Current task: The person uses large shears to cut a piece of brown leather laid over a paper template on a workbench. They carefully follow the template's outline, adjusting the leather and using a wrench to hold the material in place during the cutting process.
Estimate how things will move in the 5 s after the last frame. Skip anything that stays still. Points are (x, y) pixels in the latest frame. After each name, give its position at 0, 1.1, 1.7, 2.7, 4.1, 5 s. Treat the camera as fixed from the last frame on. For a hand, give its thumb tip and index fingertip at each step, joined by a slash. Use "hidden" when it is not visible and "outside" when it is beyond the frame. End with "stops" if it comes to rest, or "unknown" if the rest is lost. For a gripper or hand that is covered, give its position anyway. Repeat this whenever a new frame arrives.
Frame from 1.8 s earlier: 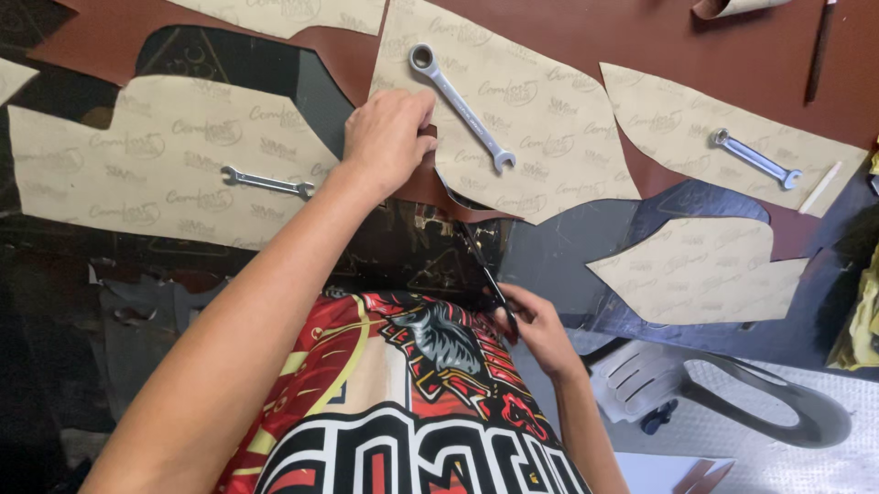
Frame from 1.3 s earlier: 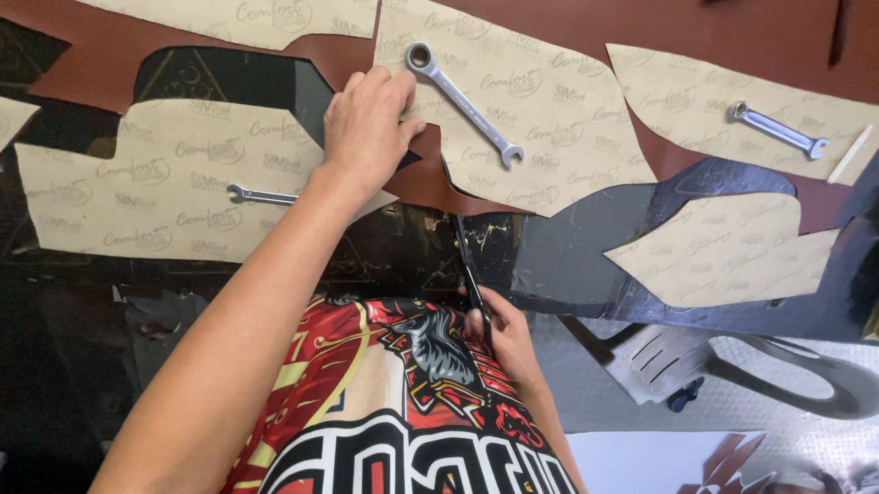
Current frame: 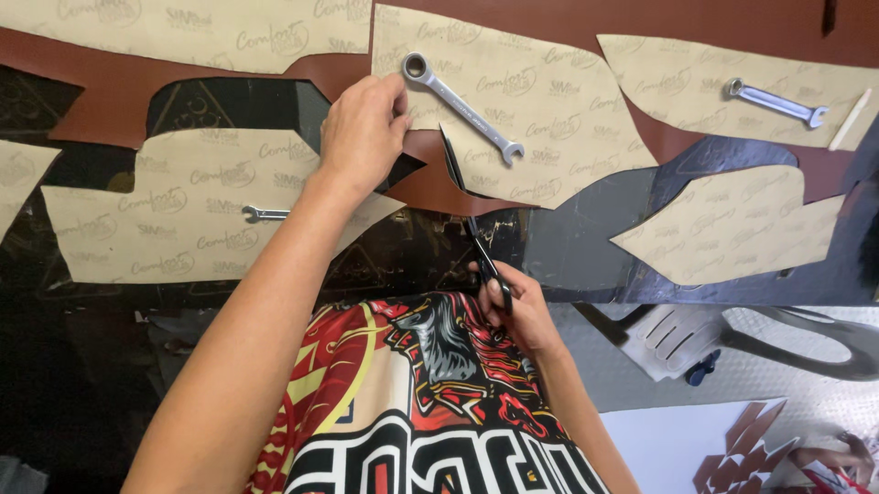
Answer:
large black shears: (474, 231) (542, 165) (526, 160) (496, 161) (598, 280) (646, 265)
brown leather offcut strip: (433, 189) (433, 189) (433, 189) (433, 189) (421, 216) hidden
left hand: (406, 119)/(395, 110) (409, 111)/(392, 94) (383, 115)/(384, 99) (369, 120)/(366, 113) (405, 287)/(408, 276) (611, 194)/(637, 154)
right hand: (489, 284)/(471, 270) (599, 194)/(576, 185) (593, 185)/(563, 165) (553, 193)/(528, 175) (631, 331)/(616, 312) (659, 319)/(631, 304)

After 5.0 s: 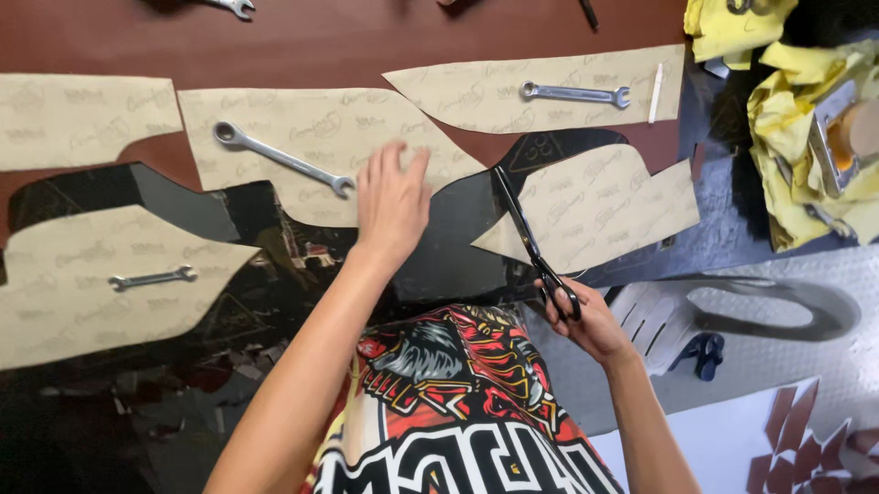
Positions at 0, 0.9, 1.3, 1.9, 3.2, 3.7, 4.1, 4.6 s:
large black shears: (529, 243) (533, 215) (527, 207) (520, 202) (496, 181) (493, 162) (494, 156) (493, 128)
left hand: (427, 187)/(423, 146) (437, 181)/(410, 125) (439, 182)/(413, 125) (429, 184)/(402, 120) (435, 185)/(383, 115) stops
right hand: (558, 290)/(536, 285) (569, 255)/(553, 246) (565, 248)/(551, 237) (557, 245)/(545, 235) (527, 215)/(514, 214) (533, 192)/(517, 193) (534, 185)/(521, 183) (537, 147)/(523, 151)

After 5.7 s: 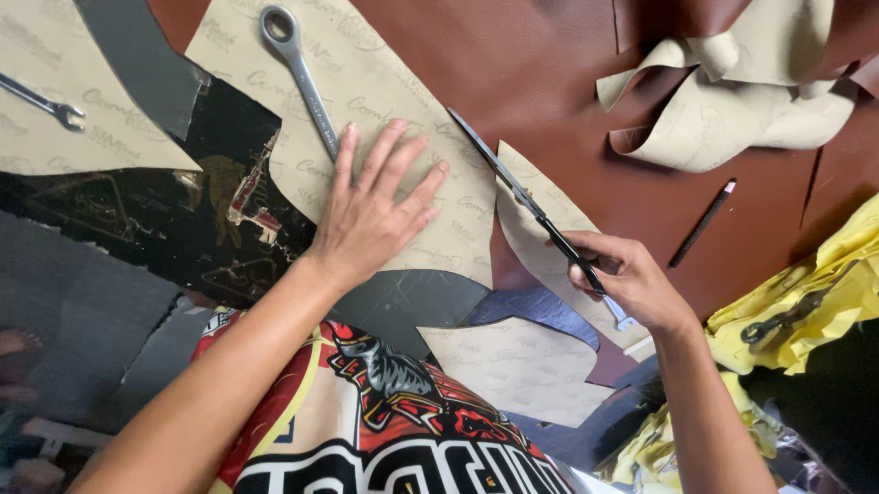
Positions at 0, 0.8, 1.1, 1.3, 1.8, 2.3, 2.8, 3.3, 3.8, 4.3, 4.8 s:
large black shears: (532, 206) (516, 181) (510, 172) (501, 167) (477, 137) (456, 112) (437, 84) (429, 70) (471, 26) outside outside
left hand: (438, 214)/(444, 164) (383, 134)/(356, 78) (384, 133)/(356, 75) (384, 135)/(356, 80) (388, 135)/(354, 71) (385, 132)/(347, 66) (387, 127)/(347, 60) (382, 121)/(341, 52) (419, 106)/(374, 41) (435, 88)/(376, 16) (349, 179)/(306, 121)
right hand: (571, 270)/(553, 241) (562, 250)/(547, 220) (548, 240)/(532, 213) (537, 232)/(522, 204) (518, 209)/(500, 185) (497, 179)/(480, 160) (481, 155)/(465, 131) (466, 137)/(456, 116) (523, 95)/(515, 90) (394, 67)/(398, 42) outside

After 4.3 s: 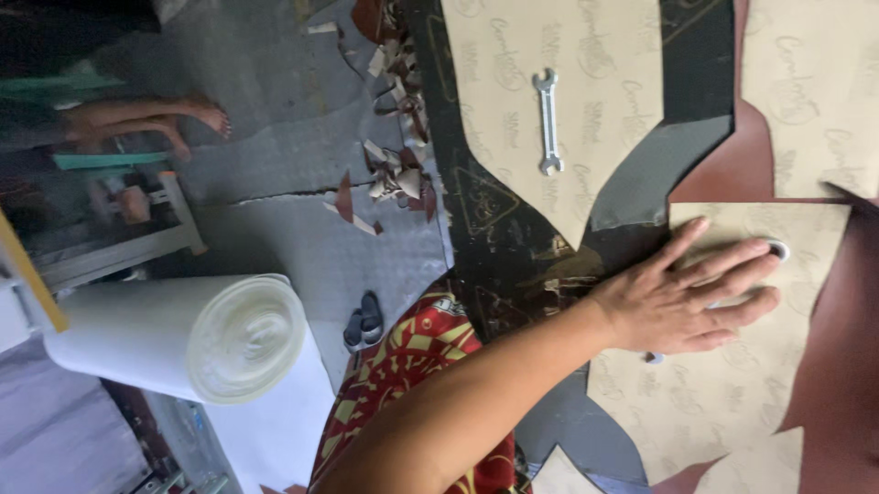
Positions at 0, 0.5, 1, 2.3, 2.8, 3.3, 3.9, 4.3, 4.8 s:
large black shears: (854, 200) (842, 239) (855, 249) (763, 262) (724, 254) (748, 397) (585, 474) (531, 433) (483, 400)
large silver ratchet wrench: (717, 302) (717, 302) (717, 302) (717, 302) (717, 302) (717, 302) (717, 335) (781, 426) (780, 444)
left hand: (749, 345)/(785, 287) (621, 333)/(653, 286) (629, 331)/(658, 288) (633, 328)/(647, 300) (630, 324)/(644, 299) (638, 322)/(670, 298) (652, 315)/(674, 328) (738, 385)/(741, 402) (748, 400)/(751, 419)
right hand: (773, 335)/(758, 295) outside outside outside/(845, 265) (868, 304)/(814, 266) (724, 481)/(707, 456) outside/(541, 482) (486, 448)/(494, 418) (436, 402)/(450, 380)

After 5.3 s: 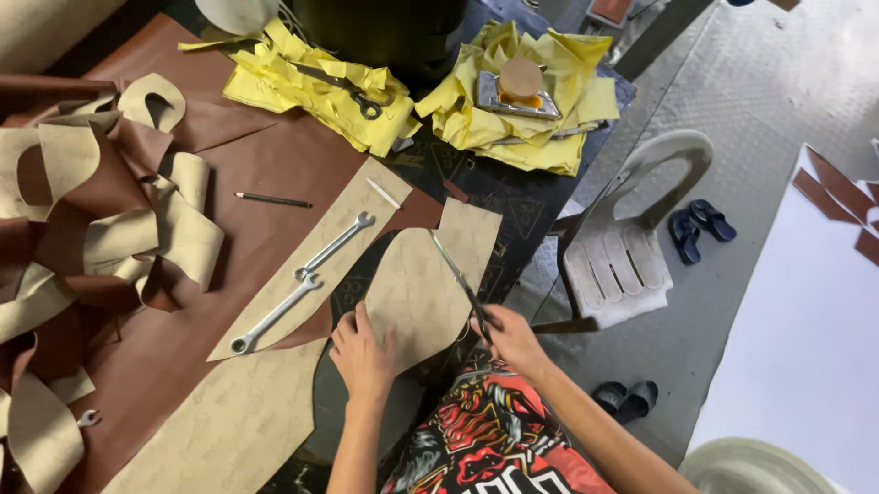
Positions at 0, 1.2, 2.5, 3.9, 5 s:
large black shears: (464, 285) (483, 186) (490, 208) stops
small beige-backed cut leather piece: (423, 288) (425, 297) (407, 322) (412, 331) (412, 331)
round tan disc: (521, 77) (521, 77) (521, 77) (535, 102) (544, 85)
stack of folded yellow cloth pieces: (516, 107) (516, 107) (516, 107) (516, 107) (526, 122)
left hand: (391, 330)/(359, 304) (351, 342)/(340, 329) (335, 357)/(326, 357) (394, 358)/(370, 336) (390, 343)/(365, 324)
right hand: (477, 325)/(473, 324) (486, 224)/(482, 200) (457, 256)/(457, 246) (540, 106)/(552, 88) (521, 159)/(518, 138)

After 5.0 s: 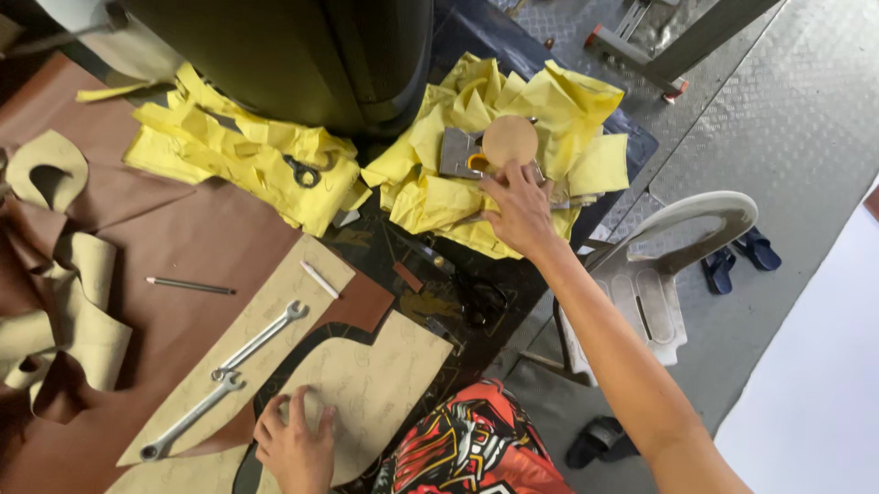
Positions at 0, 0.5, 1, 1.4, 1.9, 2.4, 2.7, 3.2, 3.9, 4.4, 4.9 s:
large black shears: (449, 270) (449, 270) (449, 270) (449, 270) (449, 270) (449, 270) (449, 270) (449, 270) (449, 270) (449, 270) (430, 264)
metal staple gun with orange grip: (470, 156) (467, 155) (485, 160) (478, 154) (479, 159) (485, 170) (493, 170) (483, 176) (478, 151) (477, 158) (493, 157)
right hand: (486, 214)/(482, 189) (493, 178)/(486, 168) (467, 230)/(467, 205) (482, 169)/(481, 163) (482, 165)/(483, 155) (490, 157)/(492, 149) (496, 151)/(495, 144) (483, 162)/(492, 148) (445, 231)/(451, 212) (450, 214)/(470, 175) (435, 258)/(443, 251)

